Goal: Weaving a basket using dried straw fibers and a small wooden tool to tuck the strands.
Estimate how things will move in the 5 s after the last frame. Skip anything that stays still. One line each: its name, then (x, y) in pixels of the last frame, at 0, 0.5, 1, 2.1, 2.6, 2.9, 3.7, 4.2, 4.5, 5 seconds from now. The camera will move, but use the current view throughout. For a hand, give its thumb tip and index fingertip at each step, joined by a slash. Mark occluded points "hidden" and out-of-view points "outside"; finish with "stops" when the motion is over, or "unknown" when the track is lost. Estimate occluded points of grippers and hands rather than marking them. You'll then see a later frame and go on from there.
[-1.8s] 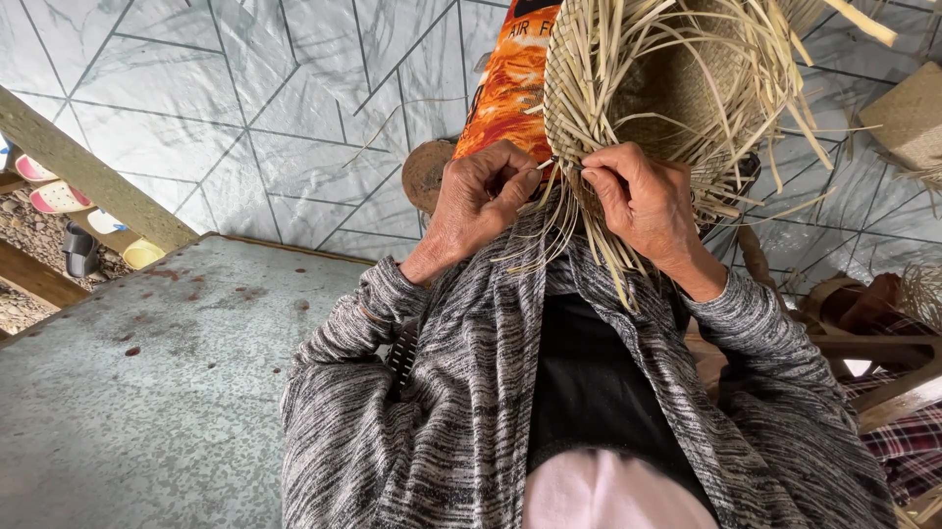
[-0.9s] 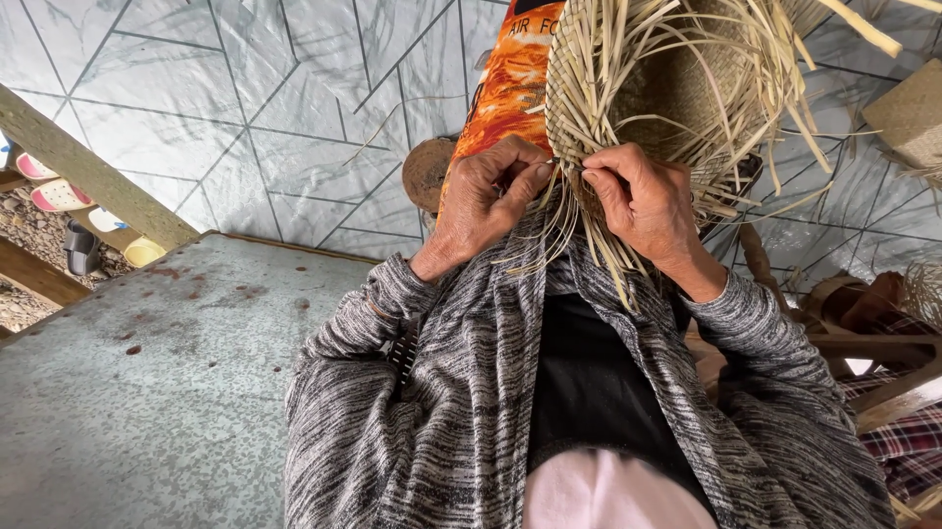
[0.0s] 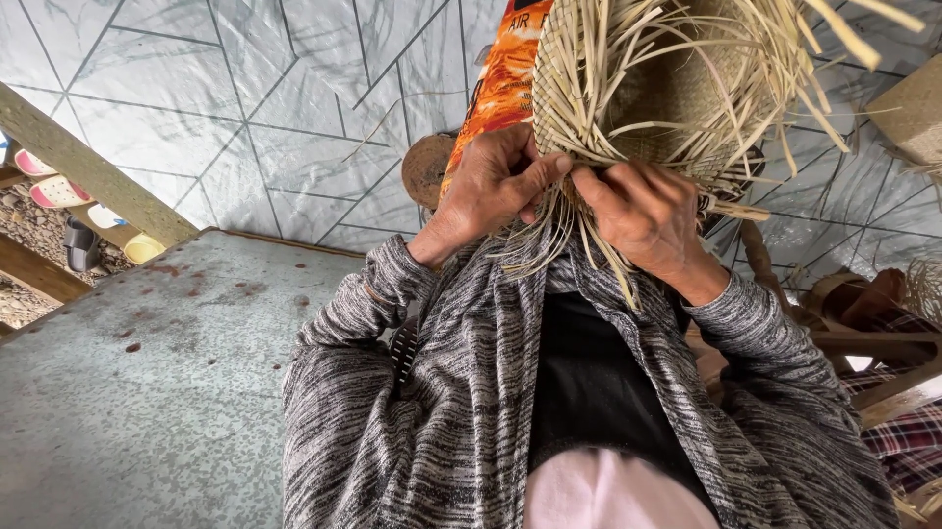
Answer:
woven straw basket: (659, 88) (666, 90) (664, 92) (661, 94) (667, 93) (674, 91) (705, 79) (713, 69) (716, 71) (746, 75)
small wooden-handled tucking tool: (729, 209) (736, 218) (758, 237) (823, 271) (876, 295) (869, 297) (817, 260) (801, 215) hidden hidden
left hand: (565, 164)/(548, 179) (568, 171)/(570, 178) (571, 177)/(576, 195) (592, 176)/(582, 205) (598, 173)/(586, 207) (597, 180)/(587, 205) (597, 231)/(598, 221) (564, 158)/(572, 161) (564, 131)/(568, 140) (608, 181)/(633, 180)
right hand: (596, 171)/(571, 172) (618, 173)/(579, 155) (638, 191)/(590, 170) (727, 197)/(673, 182) (819, 192)/(788, 148) (824, 194)/(794, 149) (887, 185)/(901, 151) (683, 168)/(686, 166) (673, 173)/(674, 178) (671, 173)/(668, 177)

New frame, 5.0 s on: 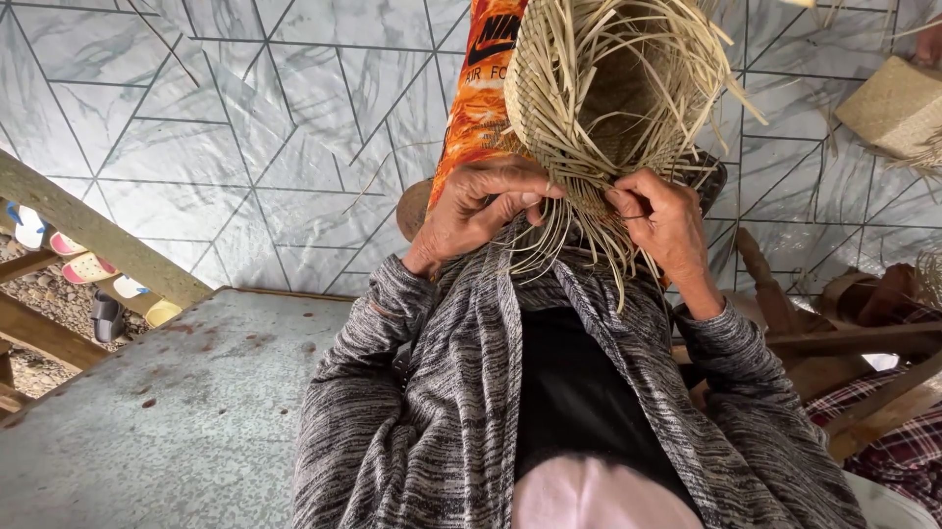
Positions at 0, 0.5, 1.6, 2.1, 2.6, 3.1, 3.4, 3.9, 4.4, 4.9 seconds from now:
woven straw basket: (615, 96) (614, 97) (621, 90) (617, 98) (613, 104) (596, 104) (593, 103) (614, 132) (627, 135) (639, 98)
small wooden-handled tucking tool: hidden hidden hidden hidden hidden hidden hidden hidden (754, 242) (771, 253)
left hand: (539, 196)/(558, 192) (549, 203)/(561, 187) (558, 162)/(545, 189) (539, 195)/(553, 200) (553, 175)/(549, 210) (538, 171)/(528, 219) (538, 174)/(519, 220) (532, 181)/(505, 208) (540, 182)/(547, 217) (546, 165)/(542, 203)
right hand: (617, 188)/(615, 191) (612, 189)/(615, 193) (619, 186)/(622, 197) (624, 184)/(628, 197) (631, 184)/(633, 196) (689, 161)/(694, 177) (706, 152)/(704, 160) (710, 208)/(726, 162) (610, 207)/(590, 205) (612, 205)/(575, 195)

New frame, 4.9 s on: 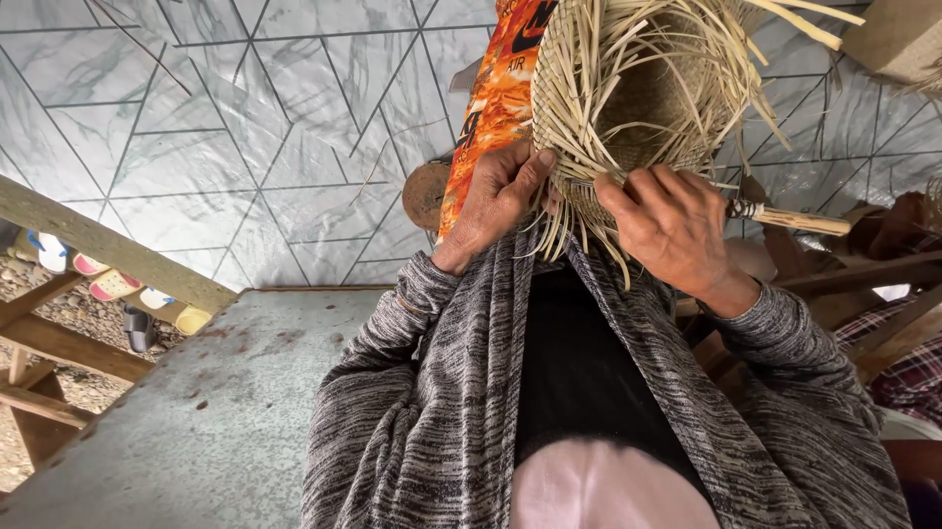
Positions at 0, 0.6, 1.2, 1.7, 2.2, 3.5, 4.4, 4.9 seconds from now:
woven straw basket: (642, 100) (624, 109) (622, 106) (618, 111) (624, 111) (623, 105) (627, 99) (629, 98)
small wooden-handled tucking tool: (773, 216) (733, 220) (710, 199) (716, 221) (709, 200) (697, 191) (698, 198) (703, 206)
left hand: (555, 152)/(553, 187) (540, 170)/(542, 187) (540, 170)/(551, 186) (538, 167)/(545, 203) (544, 175)/(552, 208) (538, 200)/(537, 200) (553, 169)/(544, 183) (557, 183)/(550, 186)
right hand: (619, 181)/(585, 180) (601, 187)/(572, 185) (592, 171)/(569, 177) (588, 179)/(556, 189) (585, 179)/(575, 187) (577, 168)/(577, 169) (574, 175)/(575, 181) (581, 181)/(576, 179)

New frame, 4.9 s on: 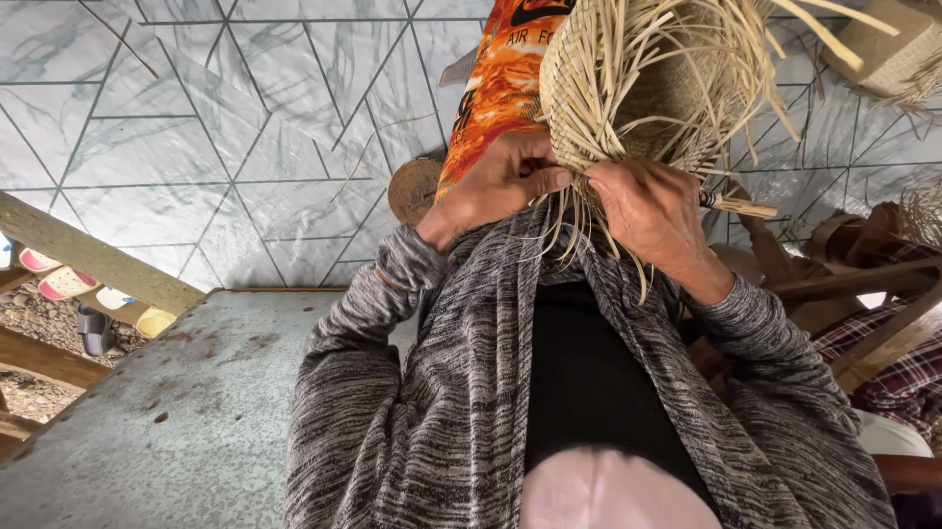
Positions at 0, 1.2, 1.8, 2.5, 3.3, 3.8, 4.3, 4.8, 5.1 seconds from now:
woven straw basket: (653, 85) (648, 84) (631, 85) (638, 90) (637, 86) (632, 78) (633, 76) stops
small wooden-handled tucking tool: (730, 204) (743, 217) (805, 227) (839, 211) (784, 184) (764, 168) (742, 157) (755, 166) (753, 164)
left hand: (570, 176)/(562, 180) (571, 179)/(572, 187) (556, 167)/(548, 182) (562, 157)/(539, 188) (567, 155)/(568, 171) (568, 153)/(559, 173) (564, 145)/(553, 173) (558, 135)/(551, 175) (556, 139)/(550, 181)
right hand: (595, 175)/(591, 173) (625, 187)/(579, 171) (677, 168)/(638, 164) (712, 170)/(687, 145) (615, 169)/(590, 156) (607, 160)/(576, 149) (609, 154)/(575, 145) (587, 160)/(573, 157) (584, 164)/(573, 164)

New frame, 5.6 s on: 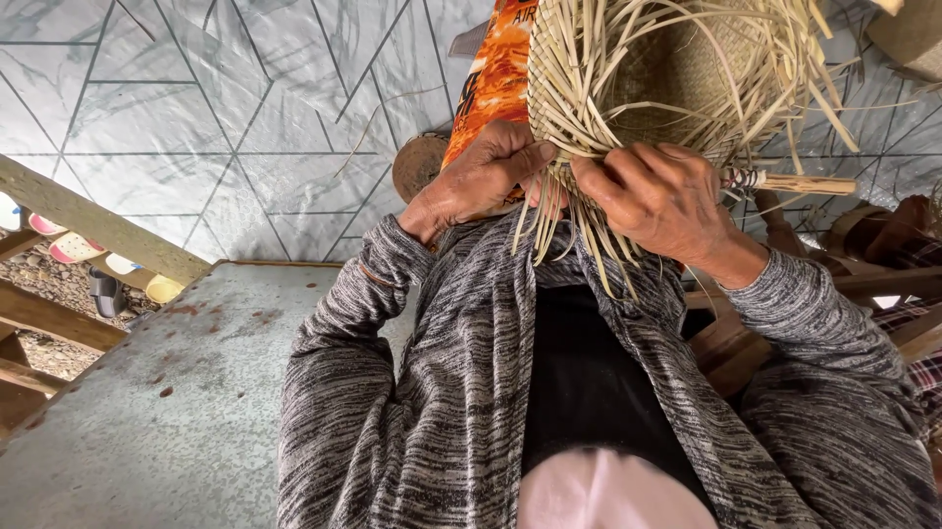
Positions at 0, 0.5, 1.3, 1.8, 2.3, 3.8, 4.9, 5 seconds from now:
woven straw basket: (659, 79) (667, 76) (665, 79) (667, 78) (673, 76) stops
small wooden-handled tucking tool: (776, 181) (776, 187) (771, 185) (751, 149) (755, 170) (747, 178) (765, 202) (769, 202)
left hand: (559, 149)/(551, 193) (568, 151)/(551, 200) (579, 149)/(559, 189) (577, 145)/(549, 190) (540, 137)/(552, 139) (565, 164)/(566, 166) (581, 168)/(582, 180) (576, 167)/(580, 179)
right hand: (585, 176)/(580, 174) (605, 163)/(576, 166) (608, 149)/(582, 163) (595, 142)/(593, 157) (590, 149)/(591, 154) (596, 150)/(600, 152) (630, 164)/(591, 151) (635, 166)/(593, 151)

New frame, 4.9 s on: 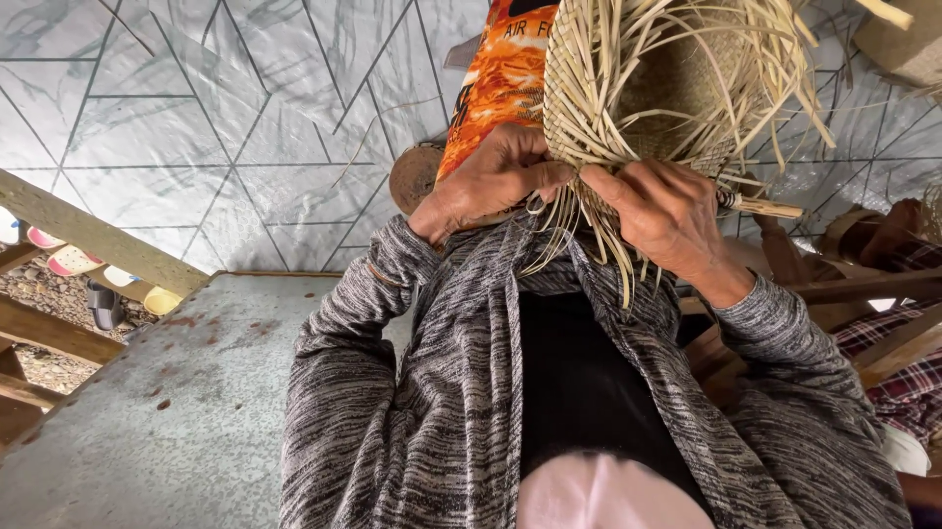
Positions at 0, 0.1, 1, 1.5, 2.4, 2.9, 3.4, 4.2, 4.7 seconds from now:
small wooden-handled tucking tool: (751, 204) (754, 204) (843, 225) (801, 214) (764, 189) (754, 190) (774, 194) (743, 167) (789, 150)
left hand: (571, 173)/(572, 186) (566, 173)/(570, 185) (568, 152)/(553, 183) (566, 149)/(569, 173) (573, 163)/(564, 184) (578, 151)/(561, 185) (566, 148)/(561, 185) (569, 156)/(570, 188) (573, 174)/(573, 198)
right hand: (619, 169)/(581, 157) (624, 171)/(582, 157) (677, 191)/(652, 173) (625, 182)/(599, 161) (613, 174)/(582, 158) (604, 167)/(566, 157) (597, 166)/(567, 162) (595, 163)/(587, 167) (613, 167)/(590, 161)

